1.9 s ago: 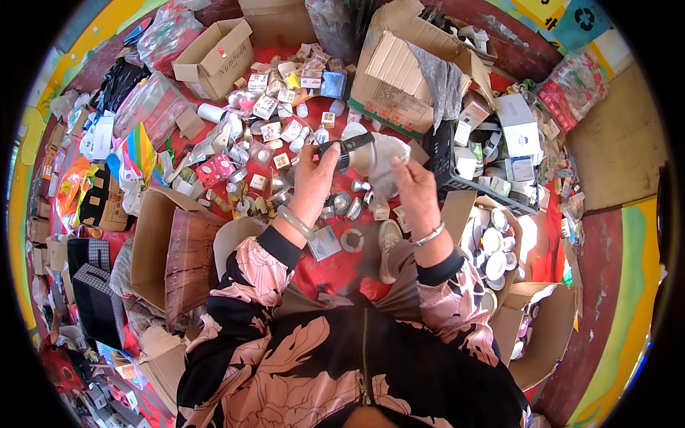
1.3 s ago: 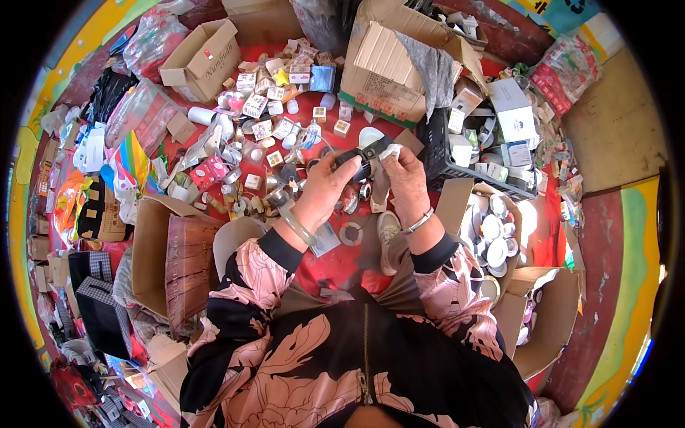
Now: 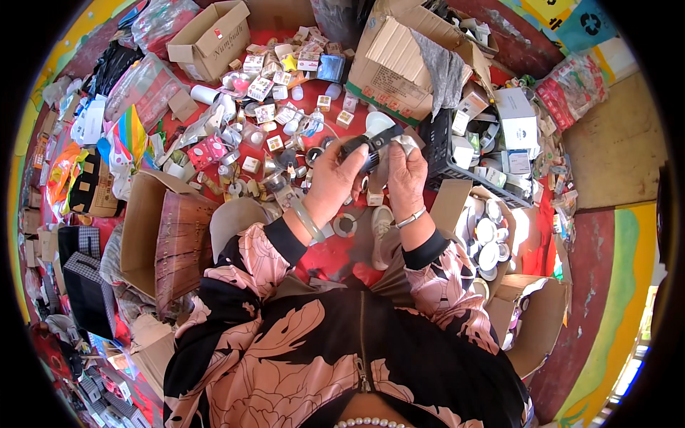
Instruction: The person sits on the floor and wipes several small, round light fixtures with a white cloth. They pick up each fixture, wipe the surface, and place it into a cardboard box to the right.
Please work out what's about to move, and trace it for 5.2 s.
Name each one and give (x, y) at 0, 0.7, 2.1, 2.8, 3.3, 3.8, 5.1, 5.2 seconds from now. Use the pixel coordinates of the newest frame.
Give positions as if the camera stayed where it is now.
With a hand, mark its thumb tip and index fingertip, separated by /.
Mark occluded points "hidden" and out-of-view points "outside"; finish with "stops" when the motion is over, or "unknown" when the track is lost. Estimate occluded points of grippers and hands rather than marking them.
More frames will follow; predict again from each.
round white light fixture with black finned base: (370, 144) (359, 146) (351, 128) (361, 128) (360, 135) (385, 157) (362, 193) (366, 188)
white wiping cloth: (394, 154) (378, 167) (385, 157) (382, 137) (385, 148) (417, 152) (383, 152) (381, 153)
left hand: (364, 149)/(363, 147) (339, 130)/(358, 147) (322, 123)/(332, 135) (339, 131)/(347, 143) (333, 133)/(344, 143) (338, 132)/(343, 129) (371, 164)/(365, 171) (365, 156)/(362, 164)
right hand: (391, 144)/(387, 145) (380, 169)/(384, 156) (397, 146)/(403, 138) (399, 138)/(391, 133) (386, 147)/(391, 126) (412, 151)/(407, 144) (378, 170)/(378, 166) (397, 149)/(391, 149)

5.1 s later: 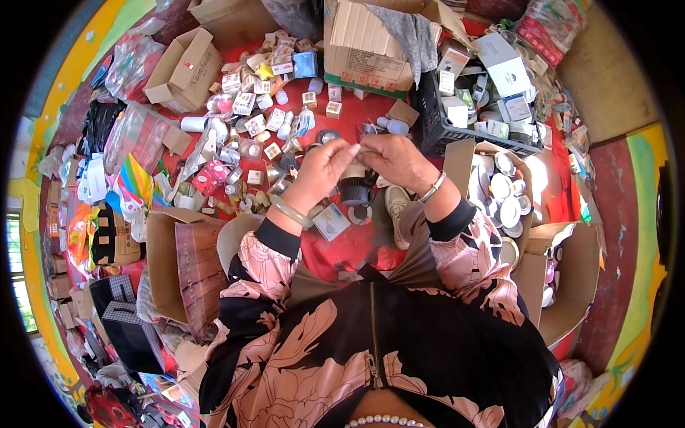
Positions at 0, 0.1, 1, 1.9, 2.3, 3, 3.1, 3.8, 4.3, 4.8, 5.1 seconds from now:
round white light fixture with black finned base: (354, 179) (357, 173) (354, 161) (352, 155) (344, 166) (347, 155) (344, 156) (332, 139) (329, 139) (318, 141) (327, 151)
white wiping cloth: (365, 134) (362, 134) (375, 135) (377, 132) (341, 147) (356, 128) (347, 138) (403, 115) (398, 131) (408, 132) (333, 141)
left hand: (355, 148)/(353, 157) (347, 142)/(348, 151) (328, 133)/(341, 136) (327, 131)/(338, 137) (329, 130)/(336, 139) (328, 130)/(334, 136) (326, 130)/(332, 137) (305, 128)/(314, 124) (299, 128)/(308, 124) (294, 130)/(303, 126) (310, 131)/(323, 126)
right hand: (364, 152)/(364, 148) (377, 126)/(372, 128) (377, 142)/(374, 133) (388, 130)/(388, 114) (368, 143)/(359, 138) (368, 128)/(365, 118) (357, 139)/(349, 134) (417, 109)/(410, 99) (412, 114)/(408, 112) (415, 109)/(411, 103) (336, 152)/(335, 145)

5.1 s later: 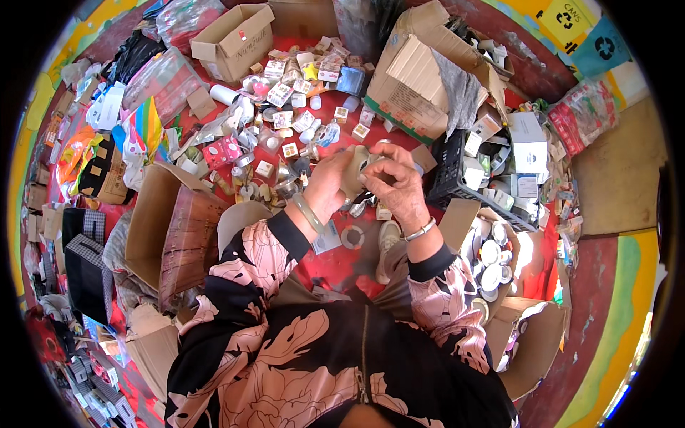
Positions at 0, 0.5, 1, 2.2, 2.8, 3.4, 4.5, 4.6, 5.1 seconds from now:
round white light fixture with black finned base: (356, 171) (361, 179) (363, 168) (355, 161) (374, 159) (379, 158) (376, 149) (375, 157) (375, 187)
white wiping cloth: (370, 165) (371, 172) (413, 164) (369, 166) (389, 174) hidden (429, 168) (431, 161) (394, 163)
left hand: (348, 147)/(362, 147) (352, 150)/(366, 153) (346, 147)/(361, 148) (347, 144)/(349, 156) (379, 175)/(372, 171) (370, 150)/(377, 151) (354, 139)/(365, 144) (349, 138)/(362, 144) (357, 145)/(361, 168)
right hand: (369, 176)/(370, 169) (368, 174)/(364, 159) (423, 152)/(413, 139) (368, 169)/(377, 140) (401, 155)/(386, 157) (390, 169)/(415, 139) (453, 151)/(437, 146) (452, 152)/(437, 141) (398, 176)/(399, 165)

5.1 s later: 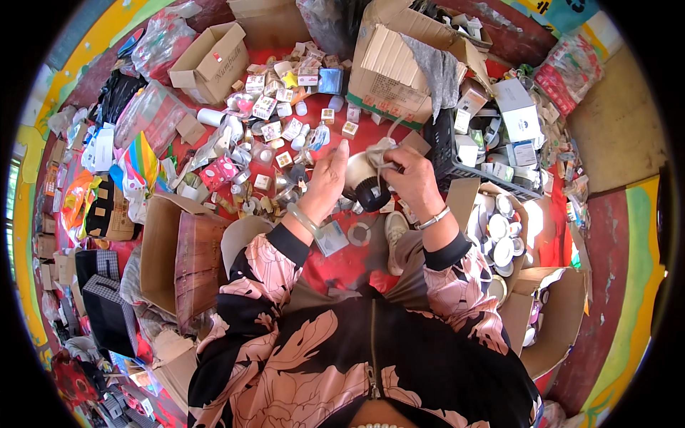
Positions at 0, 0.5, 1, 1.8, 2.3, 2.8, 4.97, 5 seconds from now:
round white light fixture with black finned base: (366, 182) (363, 191) (354, 184) (344, 172) (351, 184) (341, 176) stops
white wiping cloth: (381, 155) (364, 166) (353, 167) (393, 163) (377, 182) (391, 163) (377, 168) (377, 168)
left hand: (340, 144)/(350, 166) (332, 146)/(354, 166) (336, 146)/(360, 158) (312, 134)/(344, 143) (328, 137)/(349, 156) (325, 143)/(326, 161) (313, 140)/(346, 146) (313, 140)/(345, 146)
right hand: (387, 167)/(387, 156) (375, 180)/(367, 176) (366, 188)/(359, 183) (415, 148)/(413, 136) (382, 154)/(369, 145) (401, 162)/(397, 141) (367, 175)/(361, 164) (367, 175)/(361, 164)

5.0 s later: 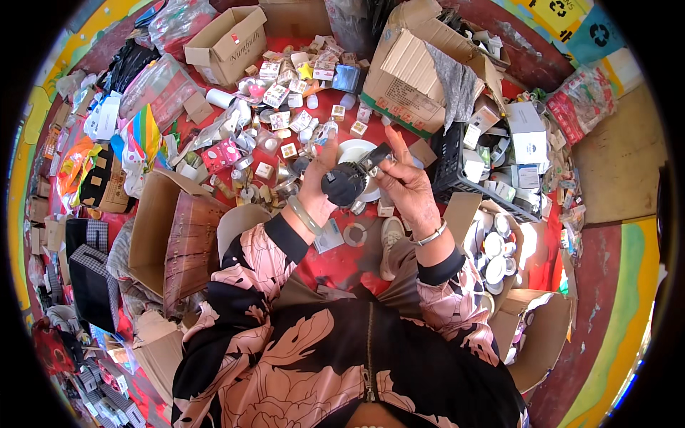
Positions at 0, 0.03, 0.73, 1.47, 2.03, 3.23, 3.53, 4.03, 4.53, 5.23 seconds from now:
round white light fixture with black finned base: (351, 175) (351, 175) (340, 150) (353, 133) (358, 138) (361, 134) (364, 136) (358, 130) (360, 137) (356, 127)
white wiping cloth: (387, 171) (388, 171) (385, 145) (374, 167) (373, 174) (364, 163) (362, 186) (426, 145) (378, 165) (357, 200)
left hand: (327, 134)/(359, 145) (327, 134)/(358, 144) (308, 125)/(339, 126) (320, 127)/(345, 117) (338, 133)/(350, 120) (343, 138)/(357, 135) (339, 141)/(350, 136) (332, 136)/(344, 130) (334, 137)/(348, 131) (328, 133)/(341, 126)
right hand: (377, 177)/(372, 165) (377, 177)/(373, 166) (392, 157)/(395, 147) (368, 174)/(376, 149) (369, 183)/(389, 132) (367, 176)/(363, 160) (373, 180)/(363, 169) (434, 145)/(431, 134) (382, 173)/(381, 157) (361, 196)/(363, 189)

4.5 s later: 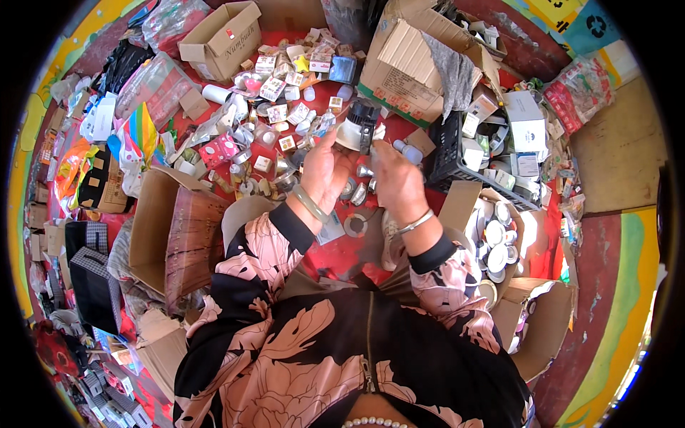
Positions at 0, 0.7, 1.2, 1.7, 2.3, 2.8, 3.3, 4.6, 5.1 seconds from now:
round white light fixture with black finned base: (360, 126) (356, 116) (360, 130) (375, 168) (377, 156) (380, 170) (380, 176) (382, 191) (369, 162)
white wiping cloth: (379, 153) (359, 189) (411, 123) (390, 156) (394, 154) (432, 143) (473, 137) (461, 139) (425, 164)
left hand: (333, 127)/(347, 121) (327, 123)/(340, 115) (342, 124)/(350, 132) (369, 146)/(363, 142) (387, 181)/(379, 140) (384, 199)/(389, 179) (384, 190)/(393, 175) (385, 214)/(393, 200) (362, 179)/(364, 108)
right hand: (383, 161)/(381, 145) (363, 185)/(363, 178) (411, 147)/(418, 112) (386, 162)/(386, 155) (388, 154)/(390, 154) (442, 138)/(443, 133) (486, 137)/(482, 126) (476, 134)/(468, 127) (437, 142)/(419, 145)

